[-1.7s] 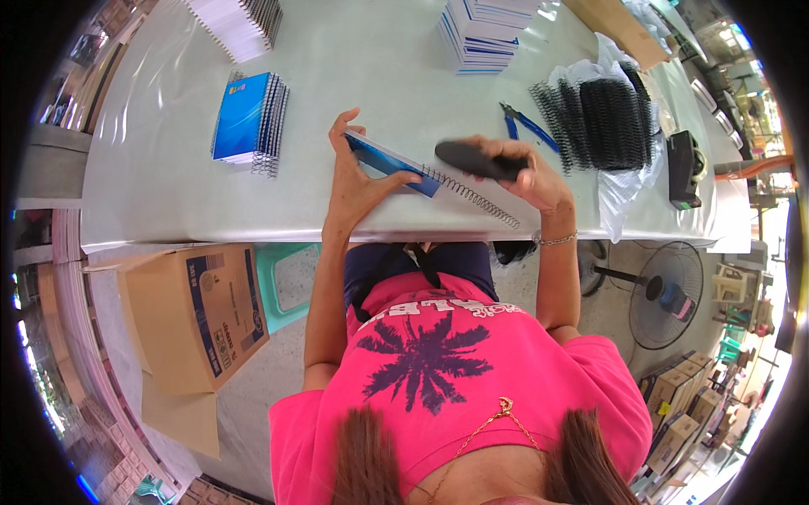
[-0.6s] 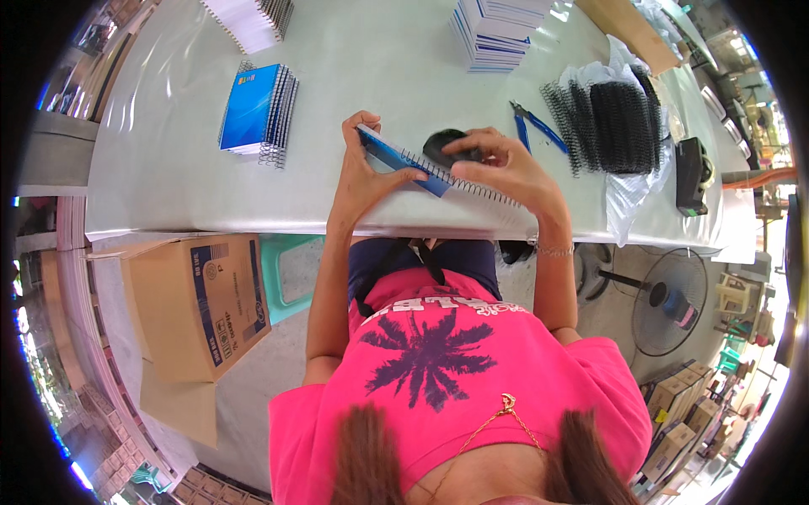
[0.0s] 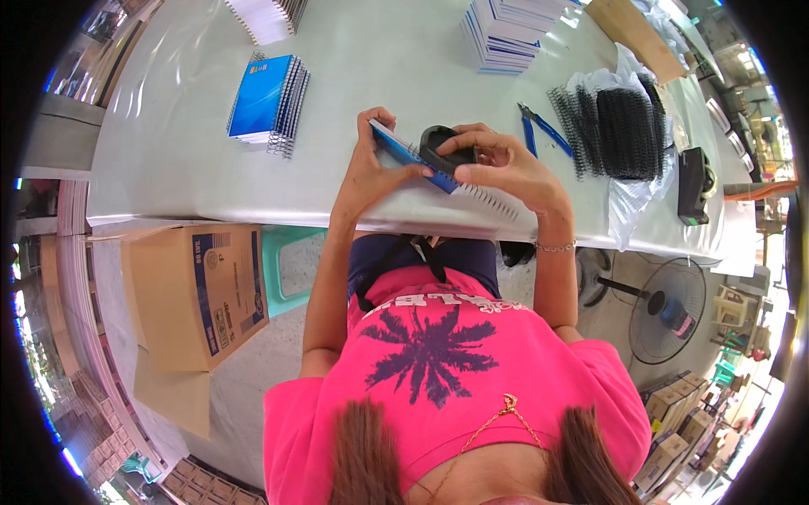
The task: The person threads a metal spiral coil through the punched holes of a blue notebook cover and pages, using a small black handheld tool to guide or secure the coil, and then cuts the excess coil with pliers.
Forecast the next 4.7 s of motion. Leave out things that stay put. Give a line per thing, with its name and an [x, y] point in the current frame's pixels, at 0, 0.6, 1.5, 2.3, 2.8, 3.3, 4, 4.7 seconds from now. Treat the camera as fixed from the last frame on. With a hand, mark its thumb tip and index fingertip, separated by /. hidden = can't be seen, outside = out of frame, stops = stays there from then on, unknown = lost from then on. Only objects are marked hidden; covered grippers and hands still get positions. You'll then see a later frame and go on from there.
blue notebook: [408, 155] [408, 157] [427, 160] [427, 156] [428, 156] [432, 160] [425, 163] [425, 169]
metal spiral coil: [465, 187] [461, 191] [472, 172] [475, 170] [475, 173] [473, 168] [451, 174] [451, 176]
black rounded handheld tool: [445, 149] [441, 152] [462, 145] [448, 133] [447, 137] [456, 140] [440, 138] [423, 139]
left hand: [428, 175]/[385, 116] [428, 176]/[387, 118] [425, 161]/[395, 120] [425, 155]/[395, 121] [424, 155]/[395, 122] [423, 157]/[400, 124] [417, 158]/[402, 128] [411, 156]/[409, 113]
right hand: [459, 181]/[446, 157] [450, 179]/[439, 158] [489, 158]/[461, 145] [454, 158]/[454, 141] [451, 156]/[453, 143] [470, 142]/[458, 140] [453, 157]/[451, 142] [441, 155]/[435, 138]

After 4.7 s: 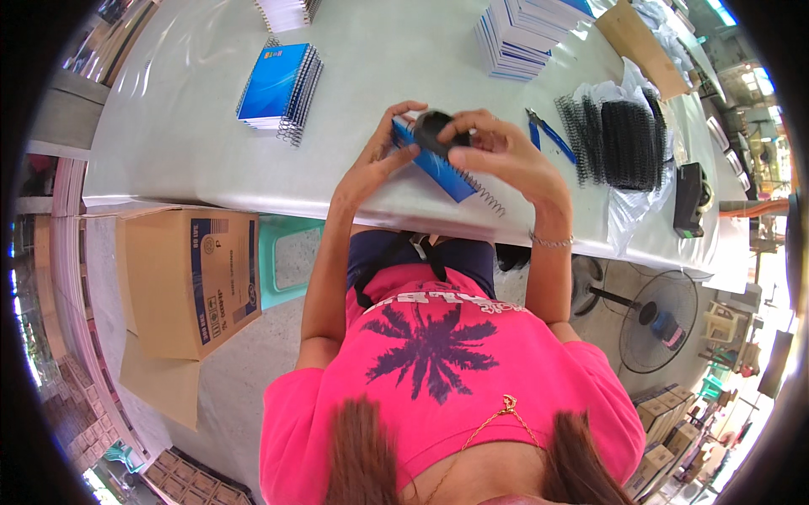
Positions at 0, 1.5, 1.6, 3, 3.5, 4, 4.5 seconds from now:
blue notebook: [435, 164] [449, 146] [452, 147] [455, 143] [450, 144] [346, 55] [276, 71]
metal spiral coil: [460, 173] [465, 128] [465, 127] [456, 122] [444, 123] [340, 22] [258, 62]
black rounded handheld tool: [439, 133] [564, 95] [552, 99] [539, 91] stops
blue-handled cutting pliers: hidden [567, 129] [559, 130] [437, 176] [432, 197] [533, 154] [537, 155]
left hand: [422, 150]/[422, 109] [421, 137]/[410, 135] [423, 142]/[412, 136] [417, 148]/[414, 136] [415, 156]/[413, 134] [292, 79]/[280, 75] [241, 96]/[236, 104]
right hand: [453, 151]/[448, 134] [554, 122]/[575, 107] [548, 123]/[568, 106] [436, 201]/[443, 148] [440, 196]/[430, 172] [524, 164]/[538, 138] [531, 163]/[544, 141]

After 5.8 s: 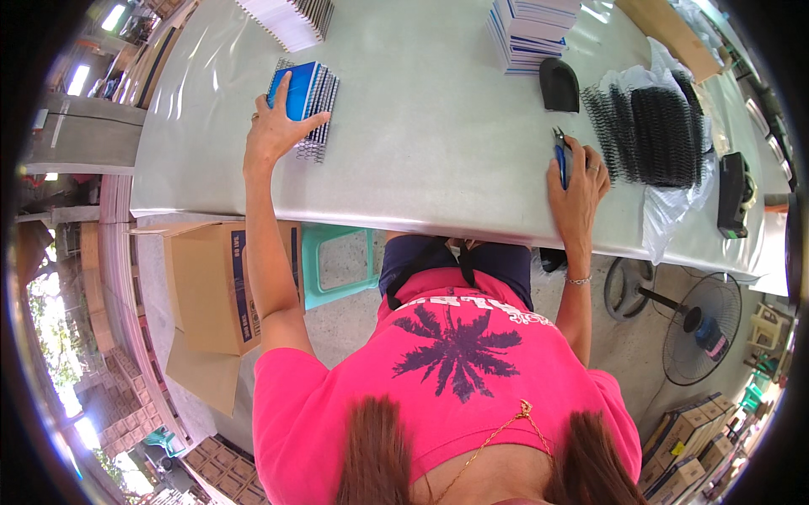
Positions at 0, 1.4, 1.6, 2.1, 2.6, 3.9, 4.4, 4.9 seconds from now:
blue notebook: hidden outside outside outside [514, 54] [449, 125] stops
left hand: [324, 117]/[284, 73] [329, 60]/[278, 19] [355, 45]/outside [524, 1]/outside [477, 36]/[491, 24] [485, 142]/[465, 117] [482, 135]/[463, 116] [485, 133]/[464, 115]
right hand: [557, 165]/[569, 138] outside outside outside [539, 55]/[536, 32] [700, 125]/[702, 125] [675, 114]/[689, 119] [665, 104]/[689, 119]

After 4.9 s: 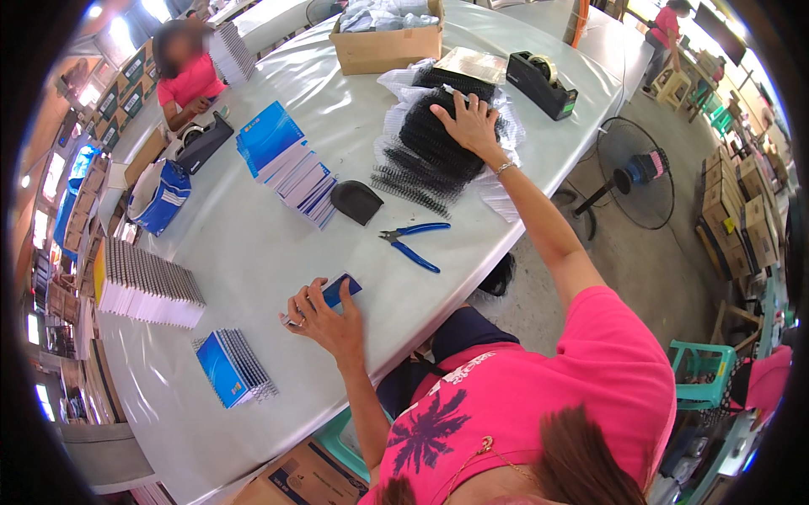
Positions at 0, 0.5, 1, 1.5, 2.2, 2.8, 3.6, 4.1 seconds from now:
metal spiral coil: hidden hidden hidden hidden hidden [389, 248] [383, 260] [359, 262]
left hand: [348, 281]/[325, 285] [357, 290]/[324, 303] [346, 287]/[318, 305] [348, 290]/[320, 298] [351, 290]/[326, 301] [368, 282]/[340, 293] [369, 284]/[340, 287] [348, 282]/[331, 281]
right hand: [431, 110]/[457, 92] [426, 102]/[443, 96] [430, 94]/[424, 89] [430, 94]/[433, 91] [435, 69]/[432, 64] [392, 256]/[379, 248] [383, 268]/[374, 260] [362, 267]/[359, 260]

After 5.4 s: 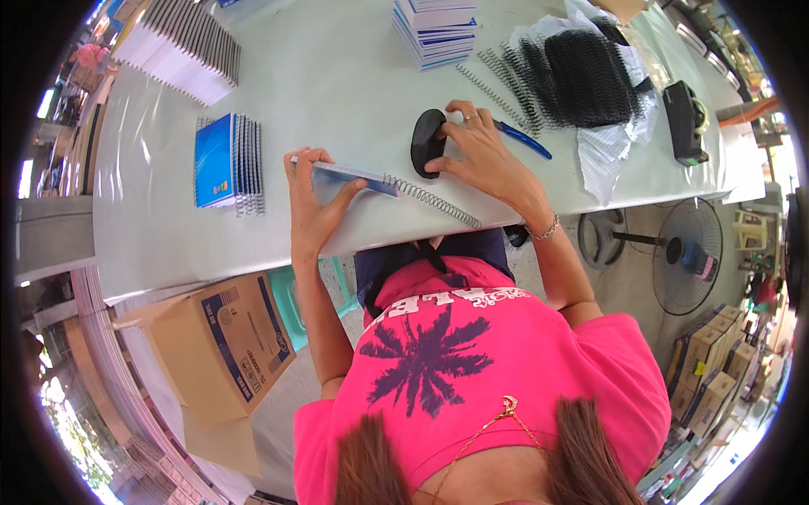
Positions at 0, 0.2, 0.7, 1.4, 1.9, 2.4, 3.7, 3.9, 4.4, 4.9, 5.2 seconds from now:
black rounded handheld tool: [429, 143] [404, 147] [435, 176] [410, 166] [405, 158] [398, 153] [407, 178] [407, 192] [413, 179] [388, 177] [396, 183]
blue notebook: [348, 178] [352, 177] [358, 177] [356, 176] [358, 177] [368, 171] [377, 186] [380, 189] stops
metal spiral coil: [432, 199] [436, 199] [440, 199] [414, 198] [428, 195] [441, 156] [434, 205] [435, 214] [440, 205] [424, 207] [421, 205]
left hand: [363, 183]/[326, 162] [373, 187]/[330, 161] [375, 183]/[331, 154] [379, 187]/[324, 148] [382, 192]/[318, 144] [382, 184]/[326, 143] [385, 195]/[350, 160] [386, 198]/[352, 163] [384, 200]/[355, 165] [386, 203]/[359, 163] [387, 201]/[360, 158]
right hand: [435, 165]/[447, 141] [417, 183]/[426, 148] [467, 192]/[431, 173] [428, 180]/[410, 166] [419, 191]/[407, 171] [414, 190]/[403, 158] [428, 203]/[411, 179] [425, 211]/[409, 186] [422, 199]/[411, 181] [413, 189]/[403, 171] [417, 197]/[401, 185]

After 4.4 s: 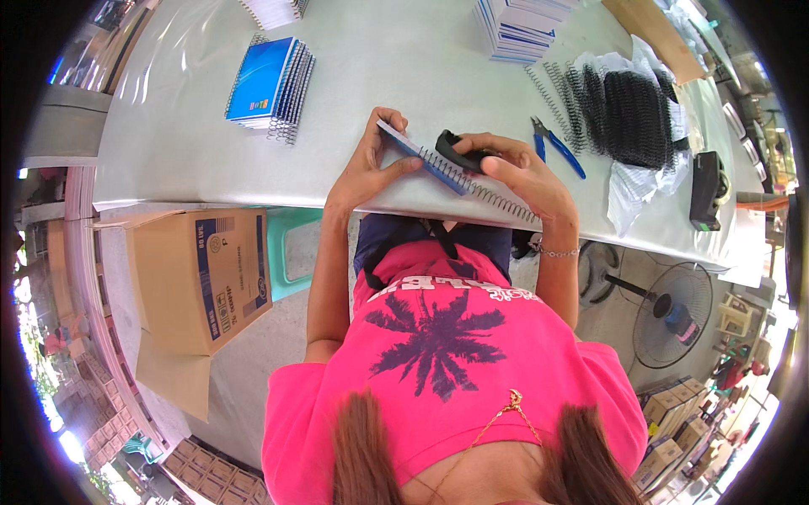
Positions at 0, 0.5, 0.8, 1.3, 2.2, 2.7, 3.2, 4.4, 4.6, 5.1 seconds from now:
black rounded handheld tool: [464, 151] [443, 141] [452, 147] [438, 139] [487, 101] stops
blue-handled cutting pliers: [549, 140] [549, 140] [549, 140] [549, 140] [547, 148] [470, 156] [433, 163] [543, 146] stops
blue notebook: [422, 158] [422, 160] [424, 158] [423, 160] [455, 146] [454, 143] [457, 140] [238, 66] [253, 74] [267, 79]
metal spiral coil: [475, 188] [459, 185] [458, 182] [453, 178] [470, 134] [468, 126] [460, 120] [247, 40] [273, 61] [286, 82]
left hand: [421, 168]/[402, 125] [421, 171]/[406, 125] [422, 170]/[409, 120] [424, 170]/[414, 114] [427, 132]/[418, 118] [425, 135]/[417, 127] [415, 141]/[414, 128] [219, 13]/[243, 7] [273, 20]/[290, 26] [283, 56]/[280, 38]
right hand: [464, 175]/[454, 156] [460, 162]/[450, 145] [464, 170]/[447, 156] [452, 171]/[440, 149] [537, 158]/[560, 139] [464, 182]/[488, 144] [433, 187]/[447, 151] [530, 149]/[551, 130] [537, 150]/[557, 131] [531, 151]/[549, 133]

